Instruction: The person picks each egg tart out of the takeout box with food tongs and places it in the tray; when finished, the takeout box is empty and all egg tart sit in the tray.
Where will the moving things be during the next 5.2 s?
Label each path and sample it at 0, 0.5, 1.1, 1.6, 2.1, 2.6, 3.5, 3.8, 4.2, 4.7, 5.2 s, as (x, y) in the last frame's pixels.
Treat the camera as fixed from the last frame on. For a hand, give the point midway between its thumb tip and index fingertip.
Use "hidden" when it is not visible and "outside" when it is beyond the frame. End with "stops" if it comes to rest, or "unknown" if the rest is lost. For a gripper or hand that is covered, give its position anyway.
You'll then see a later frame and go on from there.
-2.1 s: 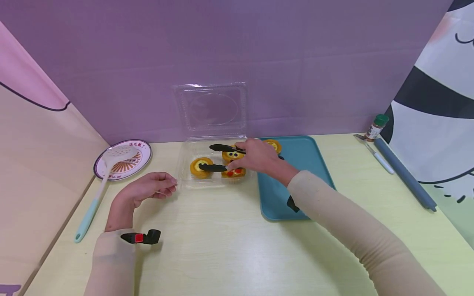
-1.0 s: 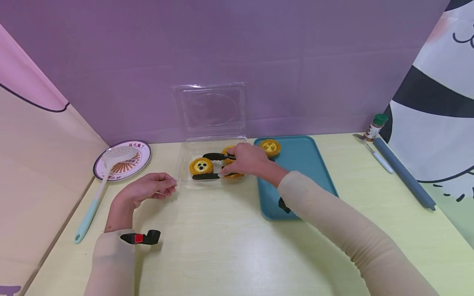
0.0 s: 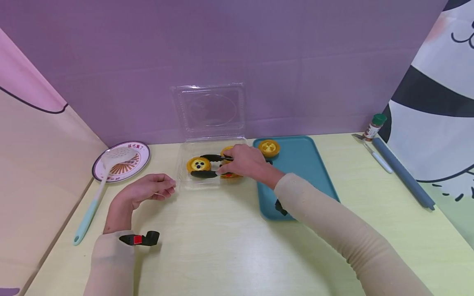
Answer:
black food tongs: (224, 165) (226, 162) (236, 158) (262, 150) (290, 146) (311, 144) (319, 149) (318, 150) stops
egg tart with blueberries: (199, 166) (200, 161) (206, 153) (231, 145) (258, 136) (282, 134) (296, 142) (296, 144) stops
right hand: (215, 162) (217, 159) (230, 153) (256, 147) (284, 143) (304, 142) (313, 146) (312, 148) stops

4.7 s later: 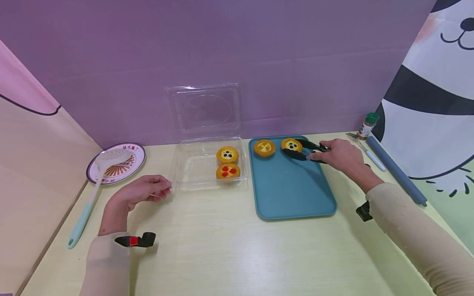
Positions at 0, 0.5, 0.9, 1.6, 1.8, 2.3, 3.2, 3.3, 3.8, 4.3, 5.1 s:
black food tongs: (313, 152) (313, 152) (313, 152) (314, 149) (312, 146) (282, 146) (244, 155) (243, 155) (238, 157) stops
right hand: (306, 150) (305, 150) (306, 150) (308, 146) (306, 142) (277, 143) (234, 154) (234, 156) (230, 159) (226, 156) (230, 160)

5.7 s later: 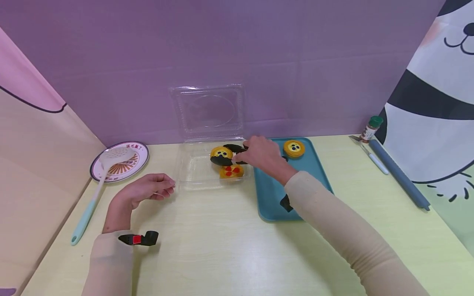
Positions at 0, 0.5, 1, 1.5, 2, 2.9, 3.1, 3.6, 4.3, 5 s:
black food tongs: (240, 156) (247, 153) (277, 149) (301, 162) (303, 175) (299, 178) (299, 177) (299, 177) (298, 176) (296, 164)
egg tart with blueberries: (221, 155) (224, 150) (252, 143) (273, 156) (276, 171) (273, 173) stops
right hand: (232, 152) (239, 149) (273, 146) (295, 159) (295, 172) (293, 174) (292, 174) (292, 174) (291, 172) (290, 161)

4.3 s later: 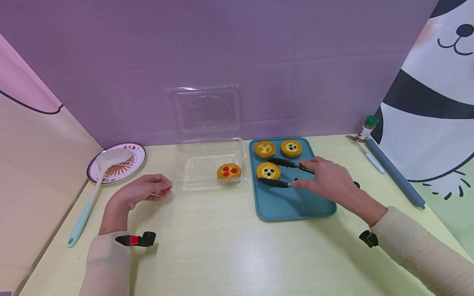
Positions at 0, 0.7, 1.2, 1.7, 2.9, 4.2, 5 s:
black food tongs: (295, 176) (292, 164) (271, 158) (253, 160) (243, 159) stops
egg tart with red fruit: (229, 171) (229, 171) (229, 171) (228, 170) (221, 161) (221, 161) (220, 158)
right hand: (288, 172) (287, 161) (263, 156) (243, 159) (233, 155) stops

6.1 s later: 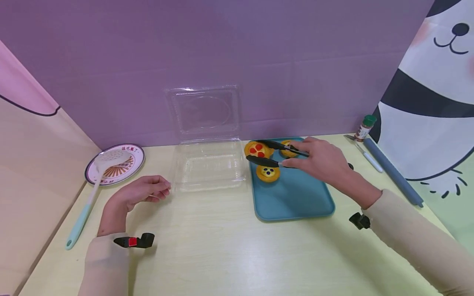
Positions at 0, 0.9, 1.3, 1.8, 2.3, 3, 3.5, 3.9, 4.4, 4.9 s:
black food tongs: (284, 156) (319, 166) (320, 169) (319, 172) (319, 172) (320, 172) (320, 172) (320, 172) (321, 171) (331, 164)
egg tart with red fruit: (258, 151) (292, 161) (295, 165) stops
right hand: (279, 154) (311, 162) (311, 166) (311, 168) (311, 169) (312, 169) (313, 168) (312, 169) (314, 167) (325, 159)

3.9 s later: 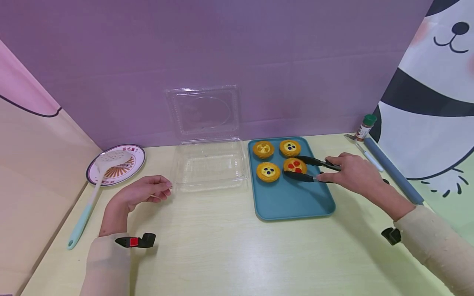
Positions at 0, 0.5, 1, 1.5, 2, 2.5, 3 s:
black food tongs: (320, 172) (321, 170) (331, 164) (356, 172) (363, 181) stops
right hand: (312, 168) (314, 167) (325, 159) (351, 166) (356, 175) (355, 188) (356, 189)

